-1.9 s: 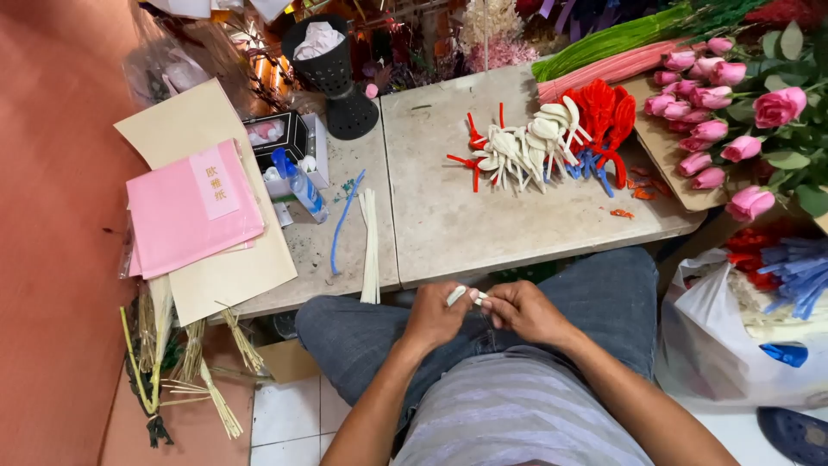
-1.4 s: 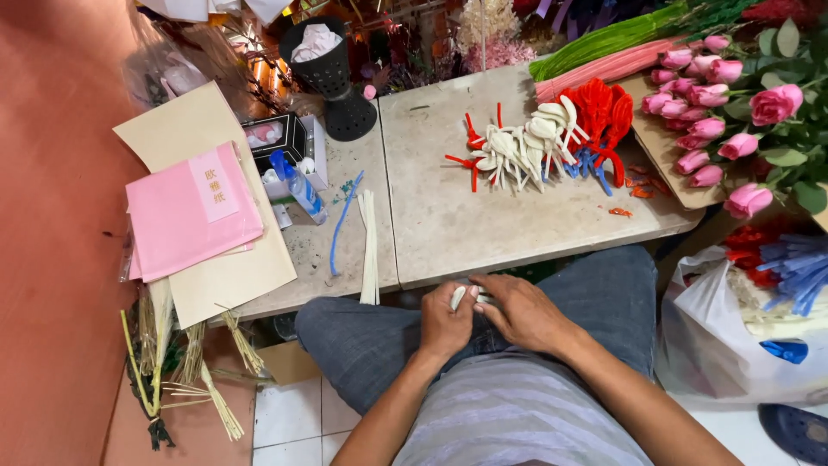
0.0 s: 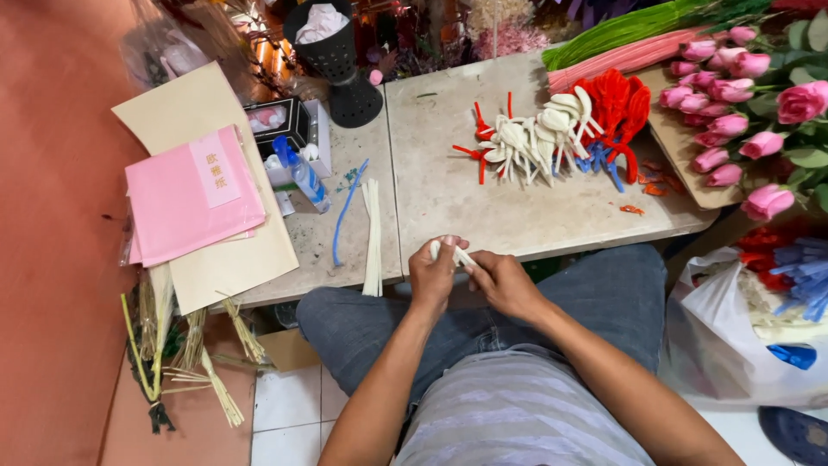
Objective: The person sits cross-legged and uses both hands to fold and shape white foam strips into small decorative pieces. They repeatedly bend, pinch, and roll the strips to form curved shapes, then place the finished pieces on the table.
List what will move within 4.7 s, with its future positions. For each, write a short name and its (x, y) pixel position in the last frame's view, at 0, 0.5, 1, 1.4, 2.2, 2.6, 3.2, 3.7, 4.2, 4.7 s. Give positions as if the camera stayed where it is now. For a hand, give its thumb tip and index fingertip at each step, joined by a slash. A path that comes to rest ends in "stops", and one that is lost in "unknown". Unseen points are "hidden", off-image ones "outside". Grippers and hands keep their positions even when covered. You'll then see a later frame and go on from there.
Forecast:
bundle of folded white strips: (452, 254) (397, 256) (352, 258) (348, 258) (330, 261) (462, 316) (460, 267) (467, 274) (460, 272) (457, 277)
long white strip: hidden hidden hidden (360, 237) (327, 203) (536, 242) (506, 256) (502, 262) stops
left hand: (451, 239)/(460, 241) (375, 275)/(367, 278) (366, 262)/(356, 264) (356, 258)/(351, 261) (339, 255)/(337, 251) (478, 313)/(479, 309) (473, 268)/(460, 247) (471, 271)/(472, 261) (476, 272)/(472, 264) (471, 272)/(471, 272)
right hand: (468, 267)/(461, 263) (482, 301)/(475, 294) (481, 300)/(474, 296) (480, 300)/(474, 297) (480, 299)/(474, 294) (522, 245)/(509, 236) (479, 285)/(479, 278) (482, 280)/(481, 280) (475, 291)/(475, 272) (490, 281)/(490, 274)

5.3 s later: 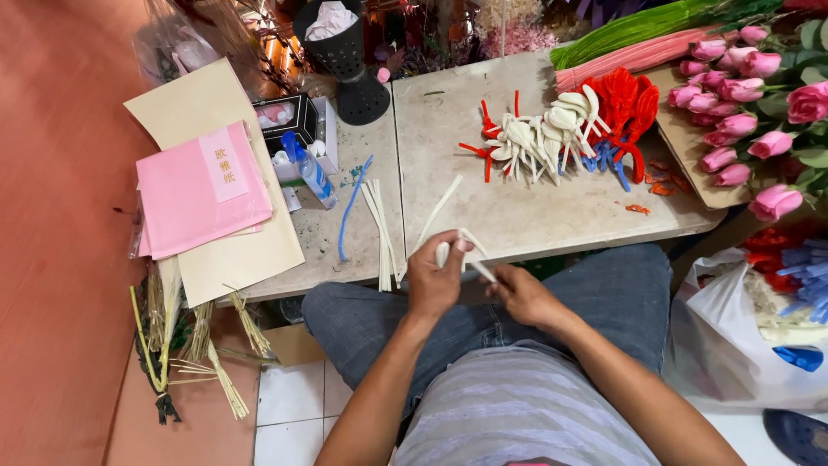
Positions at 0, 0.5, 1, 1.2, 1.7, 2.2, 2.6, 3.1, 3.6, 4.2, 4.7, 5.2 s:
bundle of folded white strips: (453, 258) (475, 266) (480, 269) (478, 273) (483, 277) (483, 283) (479, 287) (483, 283) (481, 280) (492, 280) (491, 285) (490, 277)
long white strip: (486, 269) (486, 250) (495, 260) (478, 257) (486, 262) (486, 267) (486, 261) (498, 264) (487, 274) (499, 260) (492, 261) (487, 252)
left hand: (463, 243)/(466, 236) (489, 259)/(490, 250) (482, 272)/(492, 259) (484, 276)/(496, 261) (481, 290)/(488, 272) (476, 293)/(487, 278) (492, 281)/(493, 296) (464, 240)/(490, 245) (486, 266)/(481, 263) (465, 264)/(466, 266) (460, 235)/(463, 236) (476, 265)/(484, 246)
right hand: (492, 283)/(483, 282) (494, 263)/(484, 265) (503, 268)/(492, 271) (502, 267)/(492, 268) (497, 269)/(495, 264) (491, 279)/(489, 270) (492, 266)/(491, 268) (502, 266)/(501, 265) (494, 277)/(494, 276) (508, 265)/(509, 265) (500, 267)/(503, 271) (501, 263)/(501, 265)

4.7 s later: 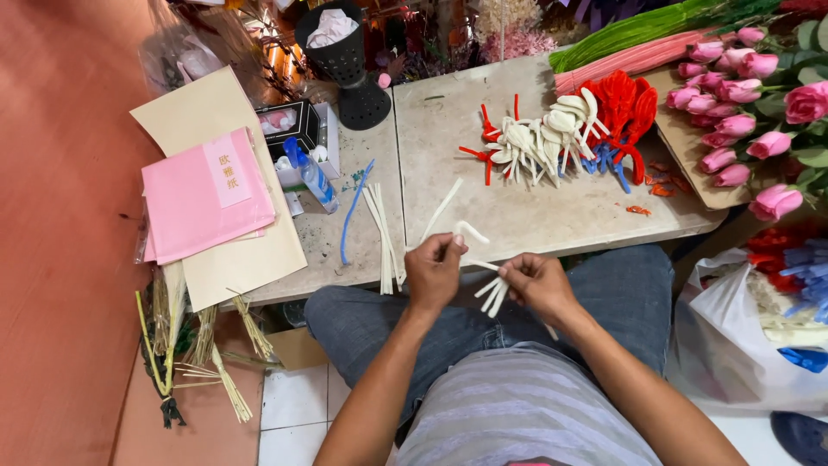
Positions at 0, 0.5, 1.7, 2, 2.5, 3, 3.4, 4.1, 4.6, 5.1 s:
bundle of folded white strips: (492, 287) (490, 280) (488, 290) (492, 291) (496, 292) (488, 310) (487, 314) (478, 315) (460, 282) (461, 284)
long white strip: (492, 264) (487, 255) (486, 271) (485, 271) (484, 279) (480, 289) (480, 290) (488, 298) (461, 268) (458, 267)
left hand: (459, 238)/(462, 239) (475, 267)/(484, 249) (490, 279)/(489, 290) (488, 282)/(489, 296) (489, 288)/(488, 305) (484, 292)/(489, 301) (493, 294)/(492, 308) (496, 303)/(488, 321) (470, 272)/(471, 292) (473, 270)/(473, 289)
right hand: (500, 270)/(503, 274) (501, 265)/(501, 267) (502, 286)/(502, 271) (502, 280)/(504, 271) (501, 283)/(498, 274) (493, 292)/(490, 289) (492, 297)/(489, 295) (494, 303)/(489, 297) (516, 318)/(513, 314) (527, 295)/(527, 304)

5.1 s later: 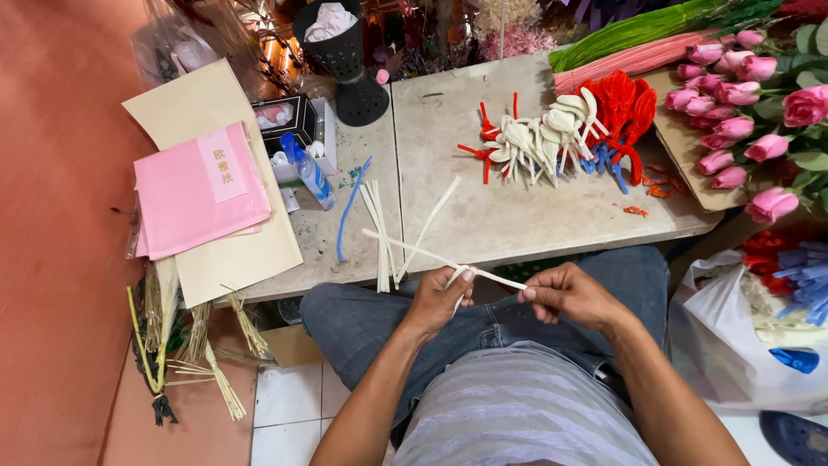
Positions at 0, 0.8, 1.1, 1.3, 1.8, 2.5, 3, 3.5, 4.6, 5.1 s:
bundle of folded white strips: (459, 282) (458, 280) (456, 278) (456, 277) (458, 278) (483, 299) (497, 320) (505, 305) (486, 293) (491, 277)
long white strip: (457, 265) (455, 266) (452, 265) (452, 264) (457, 268) (497, 296) (502, 287) (523, 274) (492, 252) (517, 239)
left hand: (472, 269)/(472, 287) (472, 267)/(479, 279) (468, 267)/(476, 272) (466, 267)/(474, 271) (466, 269)/(473, 272) (494, 294)/(492, 316) (513, 324)/(495, 341) (514, 308)/(514, 335) (489, 274)/(488, 270) (491, 272)/(494, 276)
right hand: (525, 294)/(525, 303) (525, 294)/(522, 304) (527, 291)/(523, 300) (527, 291)/(525, 301) (532, 288)/(530, 298) (549, 242)/(547, 243) (501, 246)/(489, 245) (535, 216)/(531, 216) (485, 258)/(473, 259) (507, 249)/(491, 255)

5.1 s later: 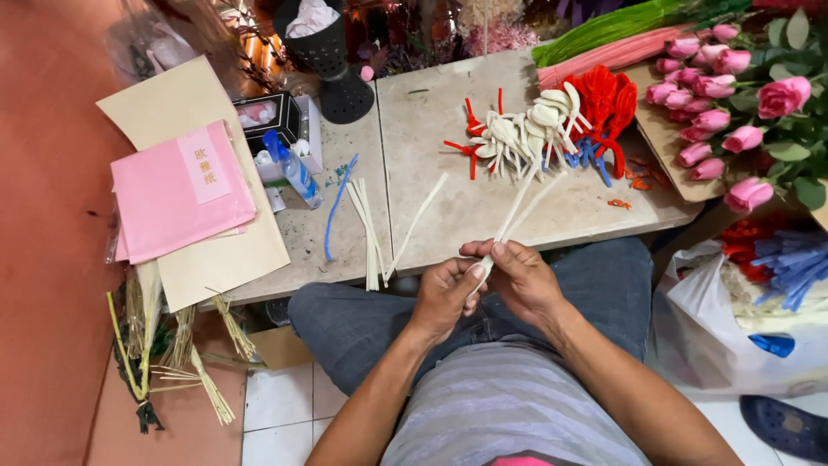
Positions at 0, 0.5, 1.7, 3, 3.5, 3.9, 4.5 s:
bundle of folded white strips: (480, 272) (459, 265) (459, 271) (458, 263) (463, 276) (451, 269) (487, 279)
long white strip: (505, 233) (489, 243) (495, 270) (482, 274) (483, 245) (462, 242) (487, 243)
left hand: (480, 267)/(482, 271) (468, 259)/(469, 258) (469, 271)/(473, 267) (468, 265)/(473, 262) (472, 274)/(476, 277) (456, 263)/(460, 263) (473, 271)/(473, 263)
right hand: (494, 244)/(479, 250) (486, 245)/(481, 260) (491, 258)/(485, 256) (480, 276)/(486, 280) (480, 242)/(478, 256) (522, 225)/(516, 236) (485, 263)/(482, 264)

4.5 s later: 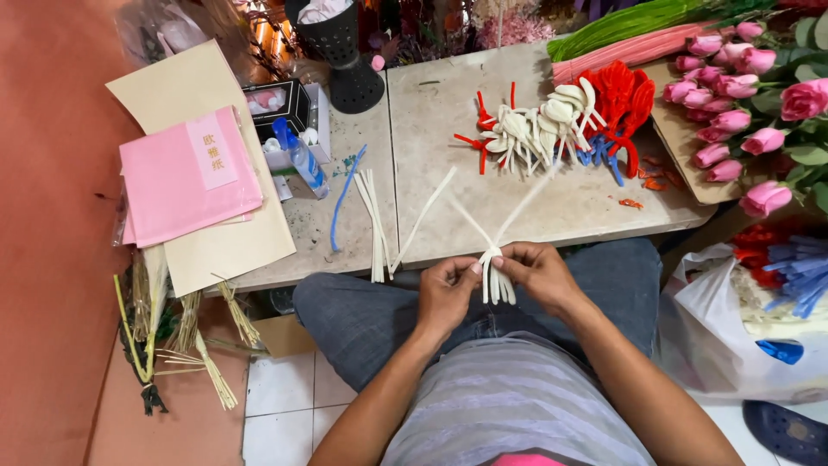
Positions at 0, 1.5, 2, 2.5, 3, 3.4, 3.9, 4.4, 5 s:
long white strip: (495, 239) (490, 247) (491, 247) (489, 250) (488, 251) (488, 253) (490, 261) (492, 259) (502, 245)
left hand: (481, 267)/(481, 259) (488, 277)/(487, 273) (493, 280)/(490, 275) (492, 283)/(489, 279) (492, 275)/(490, 269) (493, 273)/(491, 270) (492, 282)/(490, 276) (492, 289)/(489, 263) (493, 287)/(496, 293)
right hand: (493, 260)/(490, 261) (495, 276)/(482, 268) (494, 282)/(488, 274) (493, 278)/(498, 274) (492, 280)/(498, 277) (494, 285)/(499, 283) (495, 290)/(500, 289) (487, 277)/(490, 276) (497, 259)/(500, 267)

